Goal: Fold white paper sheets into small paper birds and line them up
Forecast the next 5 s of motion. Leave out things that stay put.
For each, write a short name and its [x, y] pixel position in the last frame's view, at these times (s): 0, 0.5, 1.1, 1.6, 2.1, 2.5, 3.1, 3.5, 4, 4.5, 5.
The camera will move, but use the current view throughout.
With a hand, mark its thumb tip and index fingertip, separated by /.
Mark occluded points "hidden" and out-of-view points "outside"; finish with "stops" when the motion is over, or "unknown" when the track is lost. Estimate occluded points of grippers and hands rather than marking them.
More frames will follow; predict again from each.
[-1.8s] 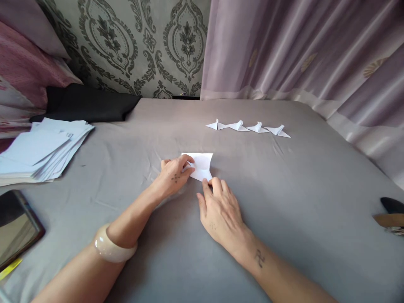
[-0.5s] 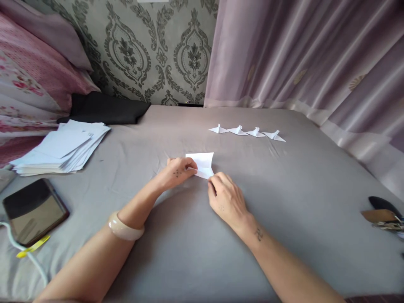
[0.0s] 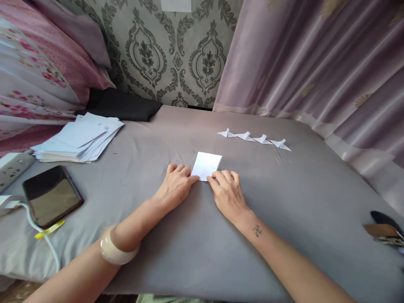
left hand: [194, 178]/[198, 180] [191, 181]/[193, 181] [190, 174]/[191, 178] [190, 174]/[190, 178] [189, 175]/[195, 180] [200, 188]/[196, 185] [199, 185]/[202, 177] [199, 184]/[204, 176] [199, 186]/[201, 178] [195, 185]/[197, 182] [190, 184]/[193, 182]
right hand: [215, 183]/[207, 179] [209, 180]/[204, 181] [205, 173]/[204, 179] [205, 172]/[206, 177] [205, 174]/[206, 174] [207, 175]/[205, 173] [227, 166]/[222, 163] [214, 182]/[206, 174] [211, 187]/[203, 175] [207, 190]/[200, 177] [200, 191]/[199, 177]

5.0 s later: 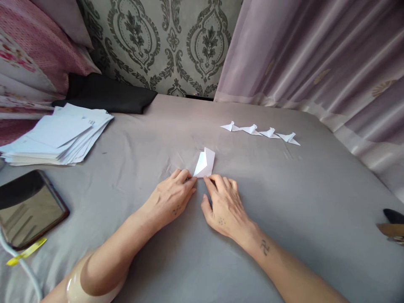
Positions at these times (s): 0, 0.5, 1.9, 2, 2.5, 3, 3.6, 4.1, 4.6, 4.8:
partly folded white paper: [205, 164] [205, 164] [207, 165] [209, 167] [221, 172] [222, 169] [236, 174] [236, 170] stops
left hand: [194, 188]/[196, 185] [190, 185]/[192, 186] [192, 177]/[203, 175] [197, 180]/[207, 178] [202, 184]/[217, 179] [226, 185]/[229, 185] [245, 191]/[236, 194] [244, 184]/[238, 190] [242, 182]/[238, 186] [241, 183]/[237, 186]
right hand: [206, 195]/[203, 179] [206, 194]/[200, 179] [227, 188]/[219, 175] [223, 188]/[221, 170] [234, 174]/[230, 166] [249, 186]/[234, 180] [258, 196]/[247, 191] [254, 189]/[248, 190] [253, 188]/[250, 192] [258, 188]/[254, 191]

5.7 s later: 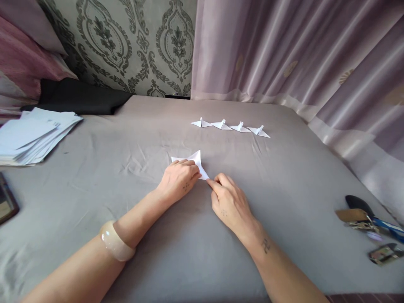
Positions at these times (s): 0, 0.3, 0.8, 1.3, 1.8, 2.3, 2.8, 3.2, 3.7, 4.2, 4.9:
left hand: [199, 174]/[196, 177] [198, 174]/[195, 177] [198, 173]/[194, 173] [190, 169]/[188, 176] [190, 164]/[184, 175] [190, 163]/[185, 173] [188, 166]/[188, 169] [194, 174]/[194, 178] [183, 175]/[187, 180] [176, 180]/[183, 178] [179, 171]/[183, 174]
right hand: [218, 188]/[206, 182] [218, 187]/[206, 181] [208, 192]/[198, 180] [200, 193]/[198, 180] [199, 189]/[198, 181] [198, 189]/[198, 176] [196, 190]/[194, 179] [211, 182]/[209, 173] [201, 173]/[202, 176] [204, 182]/[202, 184] [192, 170]/[196, 174]

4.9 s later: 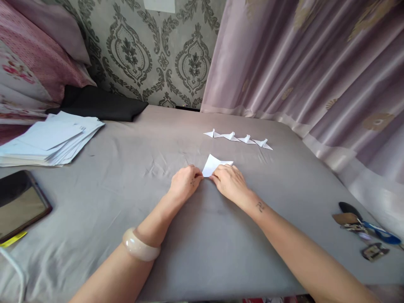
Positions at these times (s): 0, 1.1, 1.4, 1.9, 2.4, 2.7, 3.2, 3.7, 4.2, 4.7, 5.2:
left hand: [200, 176]/[202, 179] [199, 177]/[200, 178] [195, 172]/[197, 171] [198, 174]/[206, 177] [203, 173]/[208, 176] [205, 175]/[211, 178] [204, 177]/[212, 178] [199, 179]/[213, 178] [198, 182]/[214, 178] [203, 185]/[210, 184] [206, 175]/[204, 178]
right hand: [212, 176]/[214, 180] [210, 174]/[212, 175] [211, 174]/[212, 173] [211, 175]/[212, 176] [212, 176]/[212, 176] [223, 160]/[219, 162] [225, 179]/[217, 174] [225, 182]/[217, 176] [224, 185]/[214, 177] [225, 187]/[213, 181] [225, 187]/[213, 182]

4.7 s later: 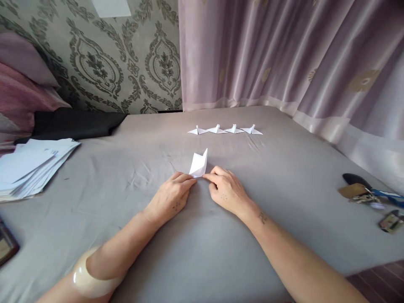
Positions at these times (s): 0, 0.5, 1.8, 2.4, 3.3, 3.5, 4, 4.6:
left hand: [189, 185]/[198, 183] [191, 174]/[190, 178] [188, 176]/[186, 180] [182, 167]/[183, 171] [188, 176]/[196, 169] [194, 181]/[199, 181] [193, 180]/[198, 181] [204, 174]/[198, 181]
right hand: [215, 183]/[201, 179] [214, 183]/[201, 181] [205, 187]/[193, 180] [198, 190]/[189, 184] [216, 173]/[205, 173] [215, 172]/[202, 169] [216, 183]/[207, 181] [214, 179]/[211, 182]

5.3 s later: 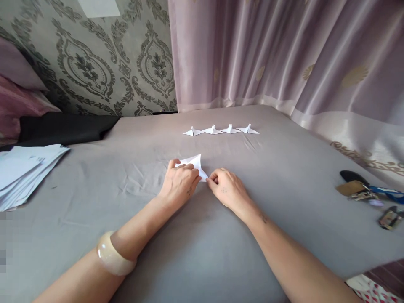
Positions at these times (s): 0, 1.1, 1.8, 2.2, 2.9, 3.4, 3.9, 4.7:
partly folded white paper: [195, 165] [195, 166] [195, 166] [194, 167] [194, 166] [195, 168] [194, 168] [183, 172]
left hand: [199, 175]/[195, 183] [198, 175]/[194, 183] [194, 175]/[192, 175] [187, 166]/[186, 173] [188, 167]/[186, 176] [191, 166]/[186, 172] [187, 173]/[185, 176] [162, 197]/[175, 189]
right hand: [210, 180]/[211, 184] [217, 183]/[204, 182] [210, 189]/[198, 186] [209, 189]/[198, 186] [206, 188]/[196, 185] [212, 191]/[195, 186] [212, 190]/[201, 192] [194, 184]/[190, 187]

